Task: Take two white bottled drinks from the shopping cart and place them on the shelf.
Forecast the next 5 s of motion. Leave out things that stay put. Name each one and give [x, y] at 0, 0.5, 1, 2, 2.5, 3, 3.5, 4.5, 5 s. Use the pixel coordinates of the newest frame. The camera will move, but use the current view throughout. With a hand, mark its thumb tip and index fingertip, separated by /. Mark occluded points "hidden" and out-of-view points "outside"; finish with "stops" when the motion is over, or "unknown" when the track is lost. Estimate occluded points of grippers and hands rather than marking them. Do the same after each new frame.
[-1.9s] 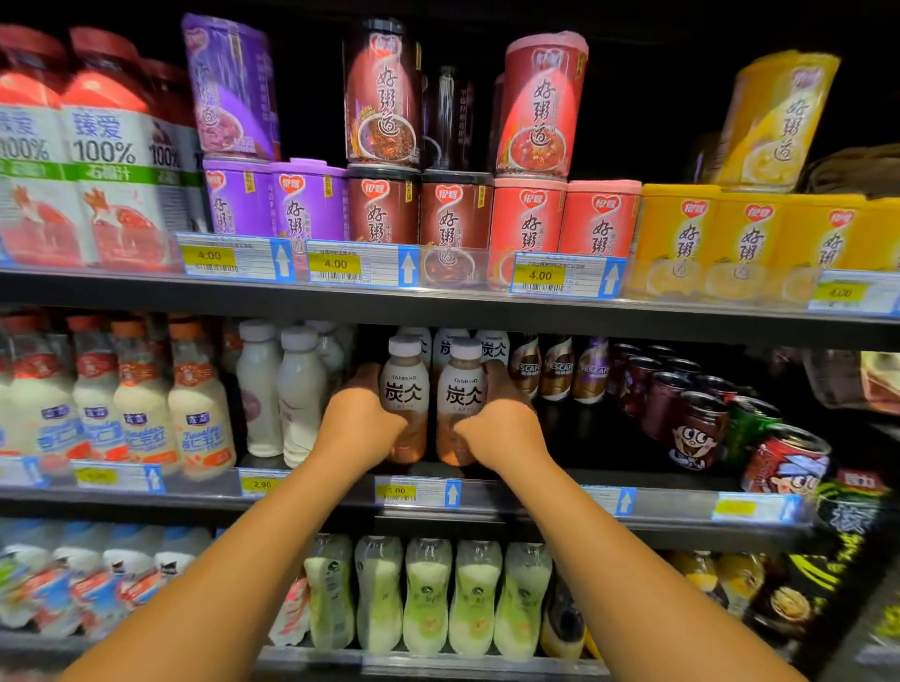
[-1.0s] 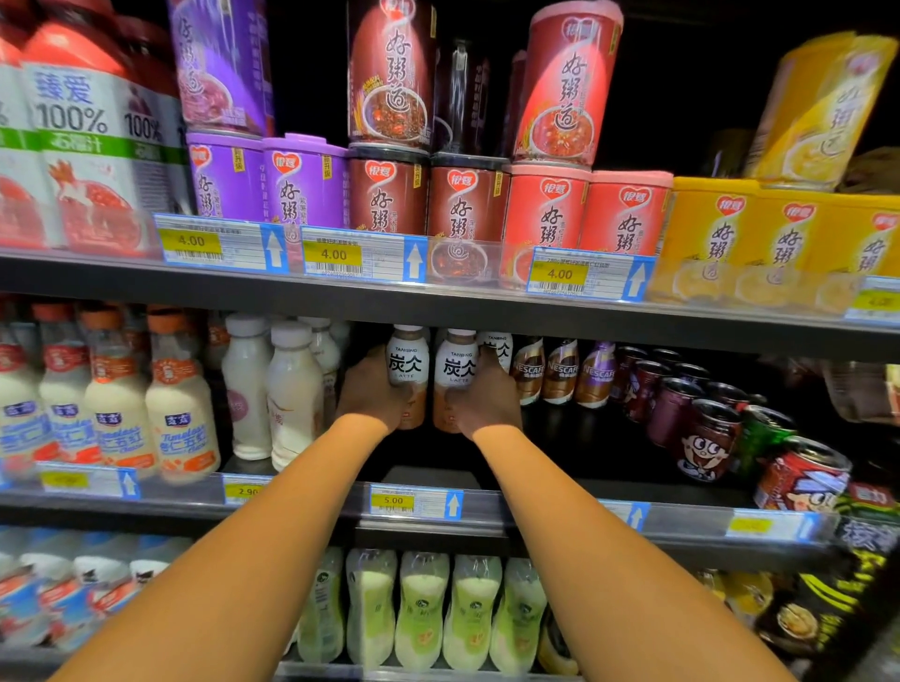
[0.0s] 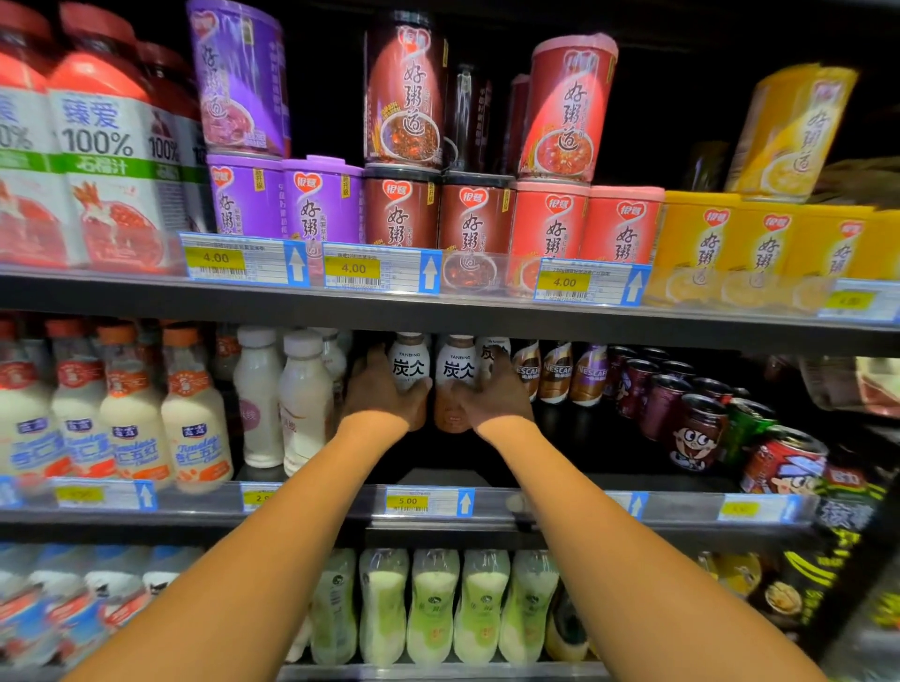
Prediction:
white latte bottle: hidden hidden hidden outside outside outside outside outside [726, 553]
white latte bottle: hidden hidden hidden outside outside outside outside outside [890, 623]
left hand: [426, 384]/[389, 350] [611, 477]/[592, 421] outside outside outside outside outside outside [740, 565]/[719, 472]
right hand: [450, 384]/[484, 360] [626, 461]/[654, 421] outside outside outside outside outside outside [825, 633]/outside

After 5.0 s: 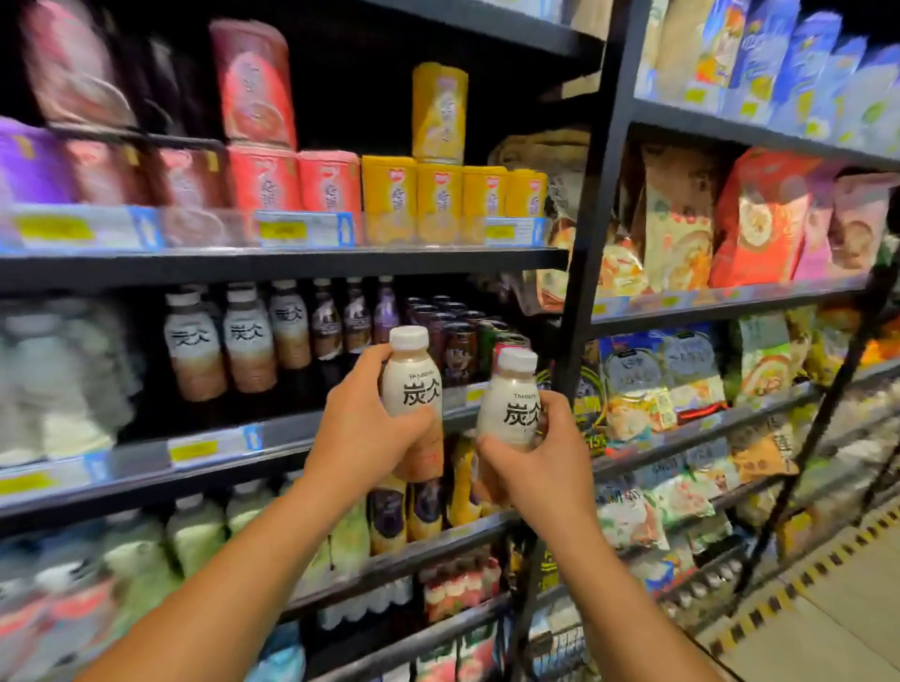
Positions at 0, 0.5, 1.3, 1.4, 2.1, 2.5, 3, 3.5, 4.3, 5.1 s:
white latte bottle: [412, 404] [214, 379] [188, 374] [186, 374] [183, 368] [185, 364] [186, 364] [180, 363] hidden hidden
white latte bottle: [508, 420] [334, 379] [309, 361] [310, 362] [306, 347] [301, 341] [301, 342] [301, 342] [295, 336] [295, 336]
left hand: [429, 412]/[410, 354] [230, 378]/[204, 353] [203, 388]/[177, 341] [201, 386]/[180, 337] [185, 393]/[149, 410] [185, 382]/[159, 364] [183, 385]/[164, 364] [195, 378]/[156, 365] [533, 479]/[522, 445] outside
right hand: [483, 440]/[517, 405] [311, 389]/[333, 365] [291, 376]/[320, 378] [284, 375]/[315, 376] [293, 355]/[320, 319] [284, 348]/[311, 313] [288, 349]/[309, 315] [281, 348]/[320, 311] [577, 495]/[604, 466] outside

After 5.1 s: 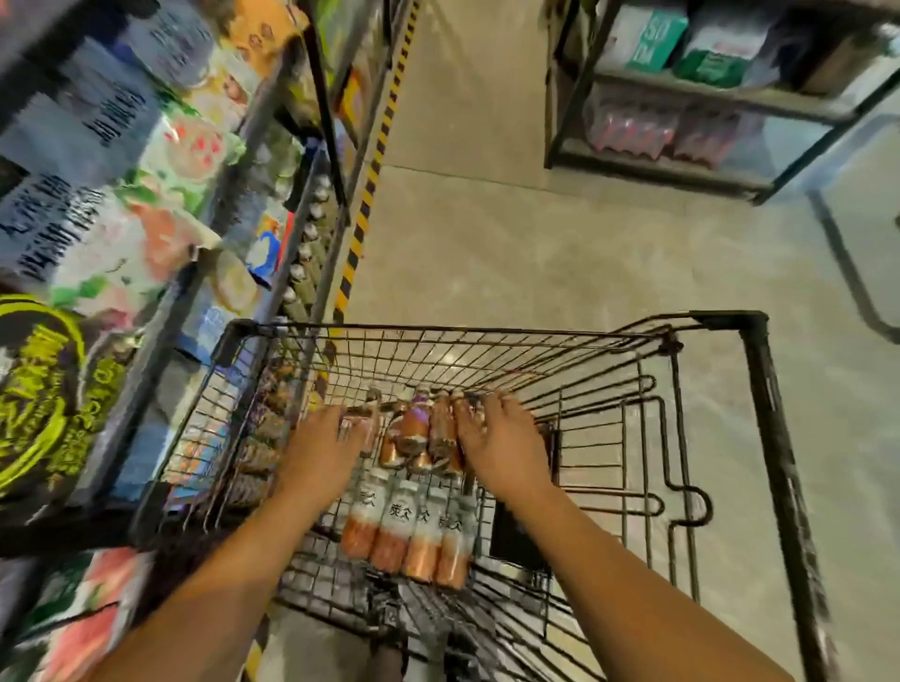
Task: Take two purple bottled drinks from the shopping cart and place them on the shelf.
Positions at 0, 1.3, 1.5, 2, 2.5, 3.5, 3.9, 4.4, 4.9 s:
purple Nescafe bottle: [415, 425] [392, 410] [365, 400] outside hidden hidden hidden hidden hidden
purple Nescafe bottle: [443, 427] [425, 414] [416, 404] [254, 297] hidden hidden hidden hidden hidden
left hand: [365, 422]/[346, 414] [402, 426]/[393, 415] [378, 420]/[360, 402] [128, 431]/outside unknown
right hand: [458, 404]/[481, 411] [415, 426]/[433, 428] [407, 423]/[428, 412] [292, 409]/[314, 310] unknown

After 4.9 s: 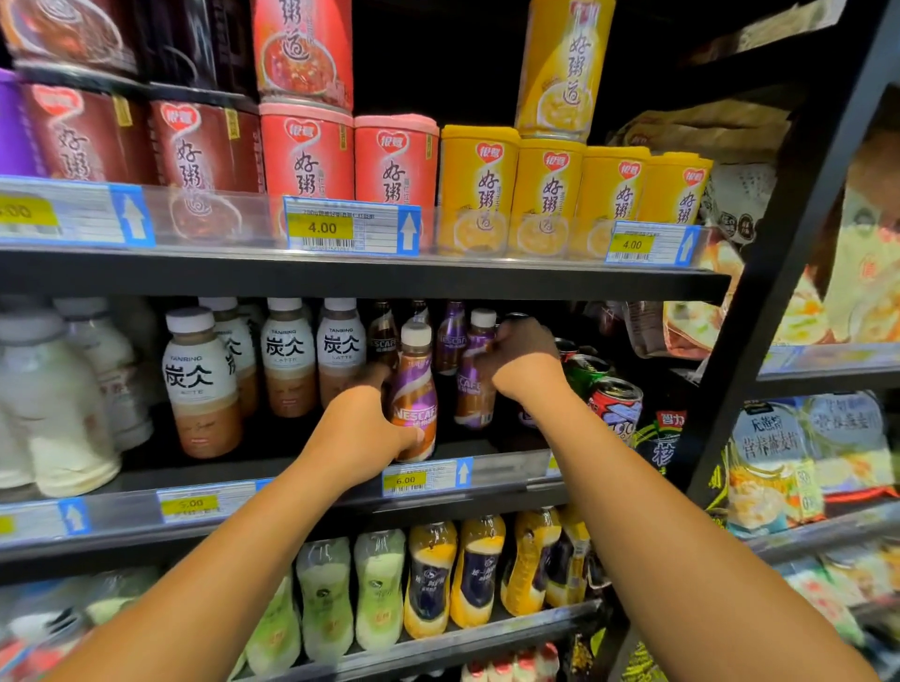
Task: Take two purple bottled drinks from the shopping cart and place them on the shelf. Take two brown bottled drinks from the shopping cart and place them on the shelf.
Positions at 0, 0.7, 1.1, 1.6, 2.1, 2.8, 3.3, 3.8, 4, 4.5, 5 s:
purple Nescafe bottle: [413, 392] [413, 393] [414, 392] [448, 383] [472, 362] [480, 360] [485, 353] stops
purple Nescafe bottle: [477, 370] [466, 348] stops
left hand: [421, 431]/[402, 385] [422, 432]/[399, 386] [421, 428]/[402, 390] [455, 416]/[433, 382] [477, 399]/[459, 360] [488, 395]/[470, 357] [549, 416]/[533, 386] outside outside outside outside
right hand: [474, 358]/[490, 361] [465, 312]/[475, 308] [467, 311]/[473, 315] [494, 466]/[498, 430] [499, 496]/[503, 446] [499, 494]/[500, 441] [547, 501]/[564, 445] outside outside outside outside

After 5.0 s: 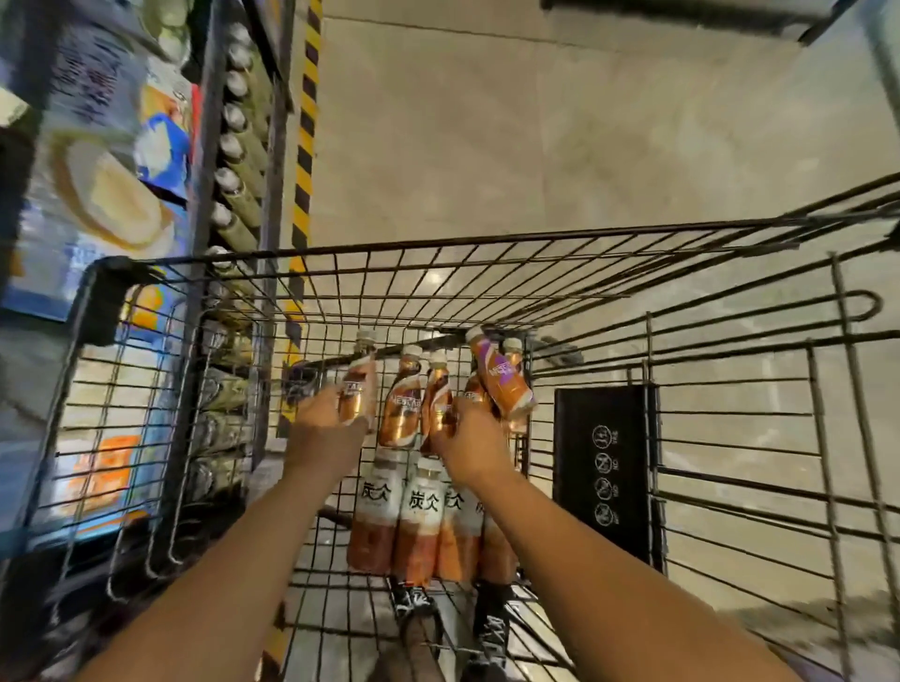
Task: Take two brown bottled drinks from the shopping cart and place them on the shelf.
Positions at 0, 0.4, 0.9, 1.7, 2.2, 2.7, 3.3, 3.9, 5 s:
brown Nescafe bottle: [356, 385] [361, 377] [313, 388] hidden hidden hidden hidden hidden hidden
left hand: [368, 416]/[349, 393] [370, 403]/[355, 384] [337, 401]/[306, 389] unknown
right hand: [439, 429]/[443, 425] [423, 414]/[432, 405] [404, 427]/[428, 399] unknown

